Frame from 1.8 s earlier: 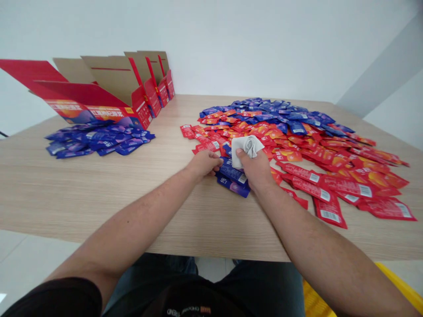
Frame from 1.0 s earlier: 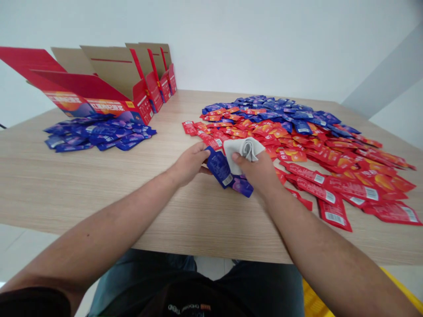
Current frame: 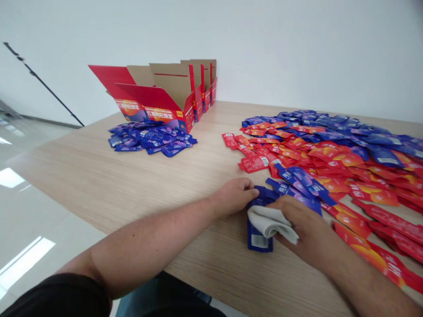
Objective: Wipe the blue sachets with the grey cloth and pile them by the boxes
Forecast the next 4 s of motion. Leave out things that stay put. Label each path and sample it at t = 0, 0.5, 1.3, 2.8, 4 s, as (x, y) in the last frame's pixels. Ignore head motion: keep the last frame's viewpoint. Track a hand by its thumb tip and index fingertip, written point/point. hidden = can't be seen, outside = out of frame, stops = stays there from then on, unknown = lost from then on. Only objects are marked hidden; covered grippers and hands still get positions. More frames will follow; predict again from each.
grey cloth: (271, 224) (270, 219) (261, 222) (264, 214) (264, 213)
blue sachet: (260, 224) (256, 223) (253, 223) stops
right hand: (273, 222)/(264, 213) (269, 224)/(259, 216) (267, 220)/(260, 211) (264, 221)/(260, 209) (262, 220)/(259, 209)

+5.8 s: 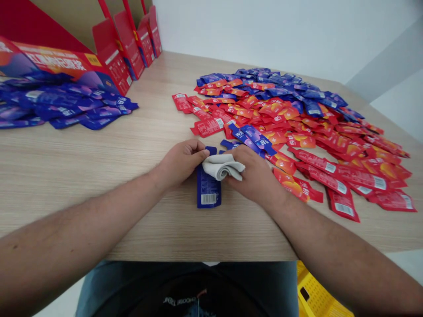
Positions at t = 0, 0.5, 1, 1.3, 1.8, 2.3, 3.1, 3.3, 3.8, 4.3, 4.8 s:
grey cloth: (222, 166) (221, 169) (209, 199) (209, 191) (206, 209) (207, 206) (222, 180) (220, 183) (226, 165) (244, 151) (221, 169)
blue sachet: (209, 181) (209, 181) (201, 176) (201, 179) (200, 177) (198, 177) (195, 171) (196, 173) (208, 168) (215, 165) (212, 166)
left hand: (212, 154)/(206, 158) (211, 155)/(206, 158) (208, 153)/(203, 157) (209, 154)/(205, 157) (209, 154)/(205, 158) (209, 154)/(205, 157) (208, 137)/(201, 144) (213, 145)/(205, 149) (206, 143)/(211, 146) (209, 155)/(205, 158) (209, 155)/(204, 156)
right hand: (219, 176)/(215, 168) (219, 177)/(216, 169) (213, 191)/(207, 187) (212, 189)/(206, 182) (210, 196)/(202, 192) (211, 198)/(203, 194) (221, 184)/(205, 172) (216, 188)/(207, 176) (217, 170)/(215, 158) (227, 158)/(230, 150) (222, 174)/(217, 166)

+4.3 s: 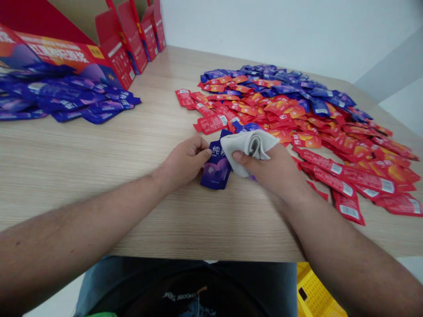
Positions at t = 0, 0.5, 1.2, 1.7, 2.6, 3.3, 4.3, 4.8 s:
grey cloth: (248, 149) (224, 167) (214, 190) (226, 164) (231, 158) (211, 186) (241, 157) (237, 162)
blue sachet: (217, 163) (214, 163) (213, 160) (211, 163) (213, 171) (212, 161) (35, 122) hidden
left hand: (212, 152)/(207, 155) (211, 153)/(206, 153) (208, 150)/(205, 151) (209, 151)/(205, 152) (215, 156)/(209, 158) (210, 152)/(206, 154) (10, 113)/outside unknown
right hand: (230, 155)/(233, 148) (224, 172)/(219, 164) (220, 181)/(213, 174) (224, 172)/(217, 163) (226, 164)/(225, 156) (215, 183)/(210, 174) (237, 159)/(234, 150) (231, 164)/(227, 156)

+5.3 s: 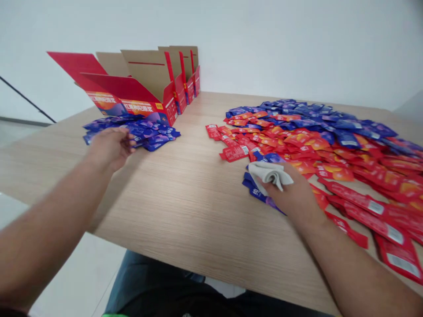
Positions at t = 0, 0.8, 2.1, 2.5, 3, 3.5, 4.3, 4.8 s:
grey cloth: (269, 175) (288, 158) (247, 216) (271, 180) (242, 205) (235, 219) (253, 185) (241, 207)
blue sachet: (263, 194) (263, 194) (215, 179) (231, 199) (234, 206) (228, 205) (238, 207) (235, 199)
left hand: (135, 134)/(135, 132) (253, 173)/(245, 178) (217, 161)/(216, 159) (234, 177)/(232, 177) (240, 180)/(236, 183) (240, 180)/(236, 183) (239, 187)/(239, 187) (238, 182)/(237, 183)
right hand: (263, 177)/(263, 169) (279, 158)/(279, 152) (244, 228)/(242, 219) (258, 187)/(255, 177) (245, 206)/(239, 198) (240, 212)/(234, 203) (250, 189)/(251, 185) (243, 207)/(239, 200)

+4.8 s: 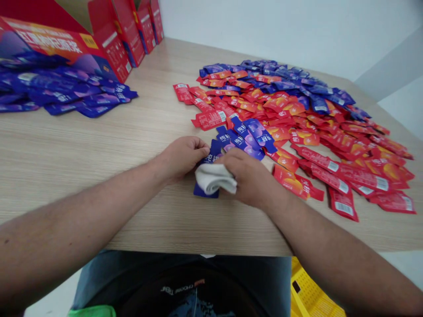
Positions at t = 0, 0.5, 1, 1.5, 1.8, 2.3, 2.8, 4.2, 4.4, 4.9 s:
grey cloth: (215, 179) (214, 183) (217, 174) (216, 178) (215, 175) (219, 166) (226, 156) (233, 165) (229, 163) (235, 153)
blue sachet: (210, 172) (208, 168) (206, 171) (206, 169) (205, 171) (207, 172) (210, 170) (206, 168) (207, 168) (214, 163)
left hand: (212, 152)/(211, 154) (211, 151)/(209, 152) (211, 151)/(210, 152) (210, 151)/(210, 152) (211, 151)/(210, 153) (210, 152)/(210, 153) (210, 151)/(210, 152) (217, 157)/(210, 142) (214, 159)/(207, 135) (215, 147)/(210, 151)
right hand: (218, 178)/(213, 171) (216, 182)/(210, 176) (218, 182)/(211, 175) (219, 178)/(213, 171) (219, 174)/(214, 166) (219, 171)/(216, 164) (220, 167)/(218, 159) (226, 170)/(218, 161) (221, 169)/(218, 158) (223, 157)/(221, 147)

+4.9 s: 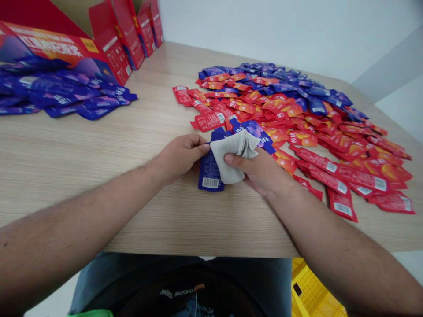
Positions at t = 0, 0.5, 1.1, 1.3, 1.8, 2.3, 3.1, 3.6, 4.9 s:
grey cloth: (233, 155) (225, 157) (224, 159) (228, 153) (226, 157) (227, 156) (214, 171) (210, 184) (231, 150)
blue sachet: (212, 165) (211, 166) (206, 169) (211, 170) (208, 174) (209, 172) (207, 167) (207, 164) (208, 173)
right hand: (221, 159)/(220, 149) (222, 165)/(220, 156) (222, 168)/(219, 161) (228, 157)/(228, 151) (223, 167)/(221, 159) (223, 163)/(223, 156) (214, 177)/(211, 168) (214, 183)/(208, 174) (224, 160)/(224, 155)

